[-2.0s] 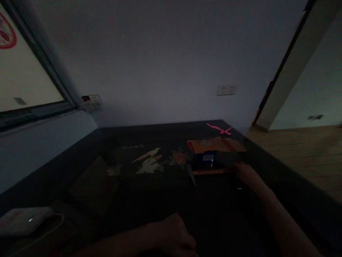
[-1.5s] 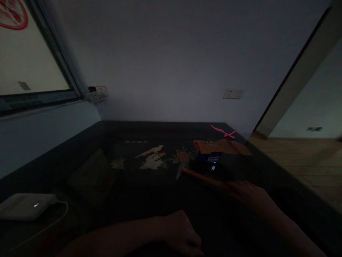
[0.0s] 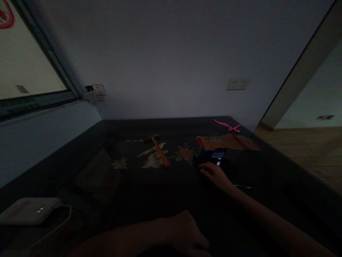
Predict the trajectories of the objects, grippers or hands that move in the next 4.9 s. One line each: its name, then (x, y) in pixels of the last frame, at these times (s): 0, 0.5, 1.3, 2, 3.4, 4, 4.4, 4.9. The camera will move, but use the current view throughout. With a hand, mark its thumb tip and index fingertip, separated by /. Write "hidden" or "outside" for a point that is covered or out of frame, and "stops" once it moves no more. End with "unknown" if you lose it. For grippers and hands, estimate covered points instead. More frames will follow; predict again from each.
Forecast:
blue box with brown cardboard top: (221, 146) (221, 146) (204, 164) (202, 166) (200, 167) stops
small metal nail: hidden hidden (186, 156) (187, 158) (126, 171) (127, 173) (128, 174) (129, 176)
left hand: outside/(197, 249) outside/(195, 249) (188, 177)/(189, 173) (185, 159)/(186, 157) (123, 177)/(123, 178) (121, 179)/(121, 177) (149, 160)/(148, 160) (190, 158)/(189, 159)
right hand: (202, 170)/(199, 167) (219, 149)/(218, 145) (196, 176)/(196, 164) (200, 160)/(197, 150) (194, 164)/(194, 154) stops

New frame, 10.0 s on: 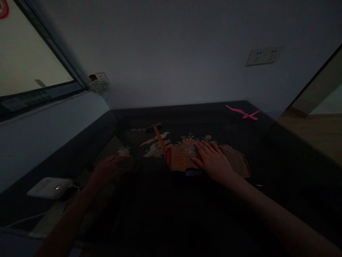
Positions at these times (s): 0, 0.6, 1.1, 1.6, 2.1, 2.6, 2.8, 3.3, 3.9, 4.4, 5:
blue box with brown cardboard top: (198, 160) (198, 160) (198, 160) (198, 160) (198, 160) (196, 158) (196, 159) (188, 166) (179, 170) (180, 171) (139, 137)
small metal nail: (196, 149) (199, 149) (195, 138) hidden hidden hidden hidden hidden hidden hidden hidden
left hand: (122, 166)/(125, 163) (200, 148)/(199, 148) (195, 138)/(195, 138) (118, 170)/(121, 169) (112, 182)/(118, 179) (116, 171)/(118, 163) (122, 173)/(123, 163) (132, 168)/(129, 153) (179, 186)/(180, 149) (179, 187)/(182, 152) (143, 146)/(139, 125)
right hand: (192, 157)/(195, 145) (193, 157)/(195, 145) (193, 158)/(195, 146) (192, 158)/(195, 145) (193, 158)/(194, 145) (201, 172)/(192, 144) (202, 173)/(189, 144) (194, 176)/(181, 151) (182, 184)/(174, 156) (192, 183)/(179, 157) (212, 188)/(207, 184)

